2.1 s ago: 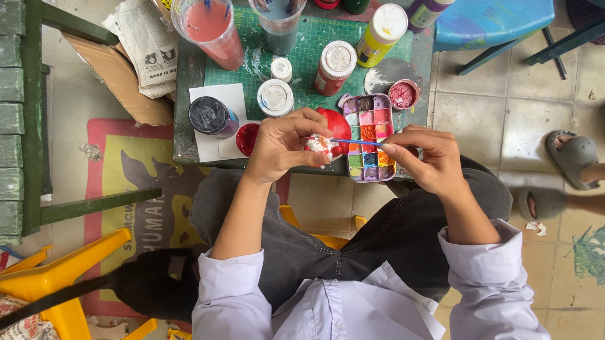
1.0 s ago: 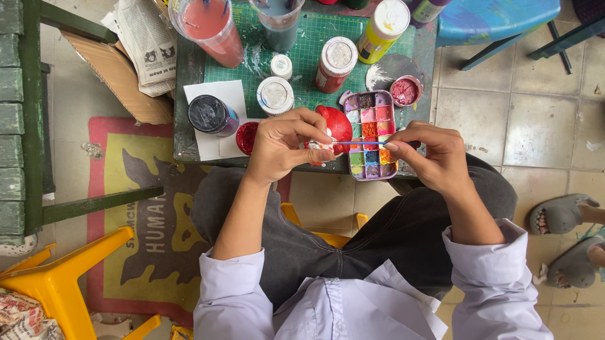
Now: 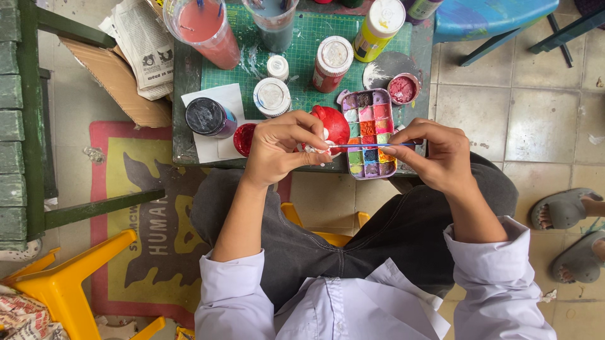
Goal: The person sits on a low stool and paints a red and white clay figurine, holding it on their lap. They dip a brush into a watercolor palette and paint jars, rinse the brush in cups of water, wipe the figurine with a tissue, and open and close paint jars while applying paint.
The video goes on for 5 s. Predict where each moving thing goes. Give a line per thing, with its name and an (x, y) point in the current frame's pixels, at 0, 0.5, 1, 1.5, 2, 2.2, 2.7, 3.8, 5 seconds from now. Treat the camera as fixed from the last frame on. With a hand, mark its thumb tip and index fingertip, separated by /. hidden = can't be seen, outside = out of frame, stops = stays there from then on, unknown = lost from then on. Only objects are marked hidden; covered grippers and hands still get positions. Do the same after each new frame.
thin blue paintbrush: (372, 145) (377, 146) (390, 143) (378, 143) (398, 137) (386, 145) (376, 149) (379, 146) (385, 148)
crumpled paint-stained tissue: (319, 146) (326, 148) (318, 145) (323, 148) (324, 143) (327, 144) (335, 144) (332, 145) (335, 149)
left hand: (325, 160)/(323, 146) (329, 157)/(327, 147) (322, 158)/(318, 129) (330, 166)/(330, 133) (329, 160)/(329, 130) (334, 158)/(335, 132) (339, 160)/(340, 129) (337, 151)/(334, 142) (340, 155)/(338, 141)
right hand: (391, 148)/(395, 143) (395, 149)/(398, 145) (414, 144)/(415, 146) (401, 146)/(402, 145) (422, 140)/(423, 139) (412, 149)/(414, 146) (403, 151)/(405, 146) (401, 149)/(405, 143) (409, 150)/(413, 145)

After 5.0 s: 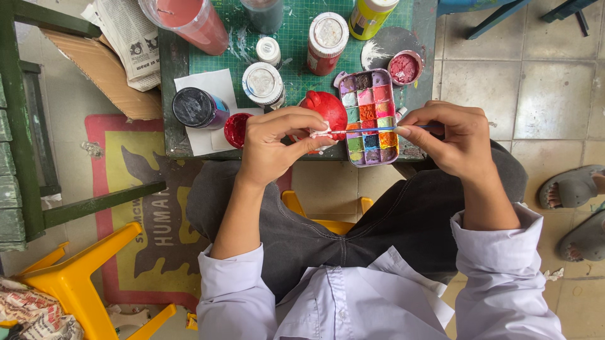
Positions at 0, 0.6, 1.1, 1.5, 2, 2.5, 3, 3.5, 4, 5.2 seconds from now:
thin blue paintbrush: (376, 129) (376, 128) (414, 76) (418, 73) (445, 85) (447, 78) (441, 78) (473, 44) (469, 61) (414, 200)
crumpled paint-stained tissue: (320, 134) (319, 136) (222, 91) (207, 83) (225, 73) (228, 56) (220, 62) (185, 84) (228, 189) hidden
dark red paint jar: (238, 129) (238, 129) (238, 129) (238, 129) (238, 129) (238, 129) (238, 129) (238, 129) (238, 129) (334, 226)
white lid with red paint inside: (405, 68) (405, 68) (405, 68) (405, 68) (405, 68) (405, 68) (405, 68) (405, 68) (404, 72) (366, 202)
left hand: (326, 140)/(323, 124) (323, 133)/(318, 123) (220, 97)/(217, 77) (215, 81)/(215, 71) (230, 75)/(221, 59) (231, 59)/(221, 44) (224, 63)/(216, 44) (185, 85)/(173, 60) (257, 186)/(226, 158) (338, 226)/(338, 179)
right hand: (402, 130)/(406, 125) (404, 131)/(407, 125) (444, 95)/(431, 100) (436, 90)/(427, 88) (449, 92)/(446, 89) (451, 71)/(441, 77) (448, 70)/(437, 56) (394, 51)/(402, 26) (403, 97)/(394, 56) (381, 229)/(362, 184)

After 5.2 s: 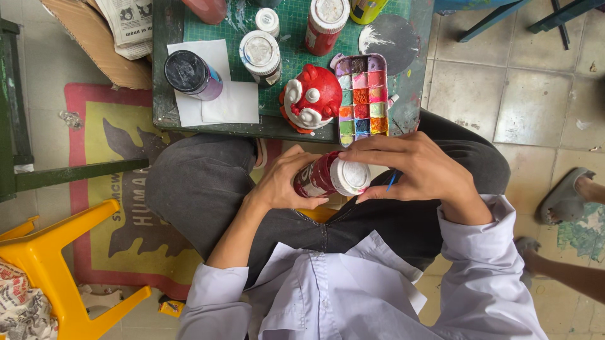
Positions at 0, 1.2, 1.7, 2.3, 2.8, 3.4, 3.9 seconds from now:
thin blue paintbrush: (395, 174) (369, 135) (364, 121) (371, 87) (324, 67) (273, 73) (274, 74)
dark red paint jar: (320, 178) (314, 180) (305, 173) (302, 179) (308, 186) stops
white lid with red paint inside: (351, 175) (336, 162) (328, 155) (326, 173) (330, 181) stops
left hand: (322, 202)/(325, 157) (302, 183)/(301, 147) (293, 177)/(292, 137) (288, 181)/(285, 141) (288, 192)/(288, 153) stops
right hand: (363, 201)/(348, 156) (333, 176)/(326, 138) (328, 166)/(323, 130) (362, 117)/(370, 118) (302, 65)/(303, 99) (245, 67)/(263, 95) (244, 70)/(263, 95)

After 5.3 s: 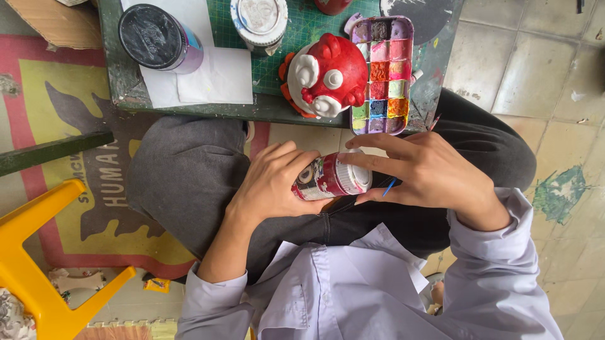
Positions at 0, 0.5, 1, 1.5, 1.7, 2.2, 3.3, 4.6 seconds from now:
thin blue paintbrush: (408, 159) (418, 185) (401, 185) (392, 178) (450, 138) (384, 189) (419, 171) (412, 178)
dark red paint jar: (321, 178) (331, 179) (329, 175) (330, 170) (330, 169) (332, 174) (328, 194) (327, 205)
white lid with red paint inside: (354, 172) (370, 176) (364, 173) (364, 169) (360, 164) (361, 174) (360, 195) (356, 204)
left hand: (326, 200)/(316, 155) (333, 202)/(331, 159) (329, 197)/(325, 152) (324, 186)/(322, 146) (327, 187)/(322, 147) (327, 192)/(327, 151) (328, 219)/(329, 180) (327, 232)/(330, 192)
right hand: (360, 204)/(343, 157) (379, 206)/(367, 161) (367, 203)/(368, 149) (354, 193)/(366, 147) (367, 204)/(368, 140) (354, 197)/(367, 153) (364, 232)/(361, 172) (367, 230)/(355, 182)

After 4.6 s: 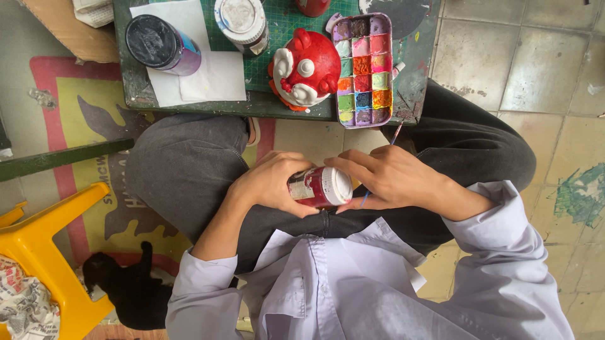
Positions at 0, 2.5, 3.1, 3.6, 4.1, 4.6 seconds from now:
thin blue paintbrush: (388, 155) hidden (424, 188) (443, 158) (442, 151) (472, 9)
dark red paint jar: (311, 187) (215, 93) stops
white lid with red paint inside: (337, 185) (196, 98) stops
brown paint jar: (249, 34) (285, 69) (351, 236) (338, 192) (336, 192) (345, 166)
white lid with blue smears: (239, 15) (333, 40) (381, 260) (369, 193) (373, 182) outside
left hand: (311, 213)/(314, 176) (274, 152)/(227, 116) (342, 261)/(363, 217) (330, 219)/(357, 186) (318, 216)/(338, 199) (344, 198)/(365, 160)
right hand: (347, 208)/(333, 161) (303, 117)/(356, 20) (379, 280)/(367, 221) (397, 210)/(363, 187) (400, 175)/(372, 185) (426, 29)/outside

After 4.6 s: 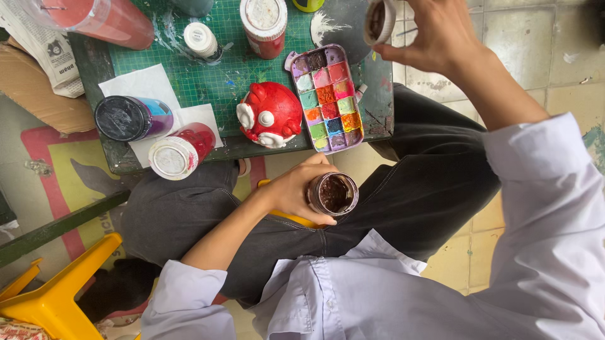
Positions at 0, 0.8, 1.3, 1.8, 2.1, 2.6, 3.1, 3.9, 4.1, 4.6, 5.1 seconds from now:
thin blue paintbrush: (414, 30) (453, 255) (368, 223) (380, 216) (427, 202) (369, 129) (359, 125) (357, 126) (355, 125) (349, 114) (344, 107)
brown paint jar: (329, 192) (330, 203) (333, 208) (331, 207) (331, 207) (334, 215) stops
left hand: (330, 226)/(343, 186) (332, 211)/(338, 182) (333, 214)/(337, 185) (332, 214)/(336, 184) (328, 218)/(331, 187) (317, 222)/(329, 197) stops
right hand: (376, 54)/(391, 4) (515, 289)/(461, 255) (361, 233)/(368, 222) (398, 212)/(388, 214) (480, 191)/(444, 198) (376, 121)/(375, 127) (360, 122)/(361, 123) (353, 127)/(357, 124) (345, 127)/(350, 122) (342, 117)/(352, 118) (335, 112)/(347, 111)

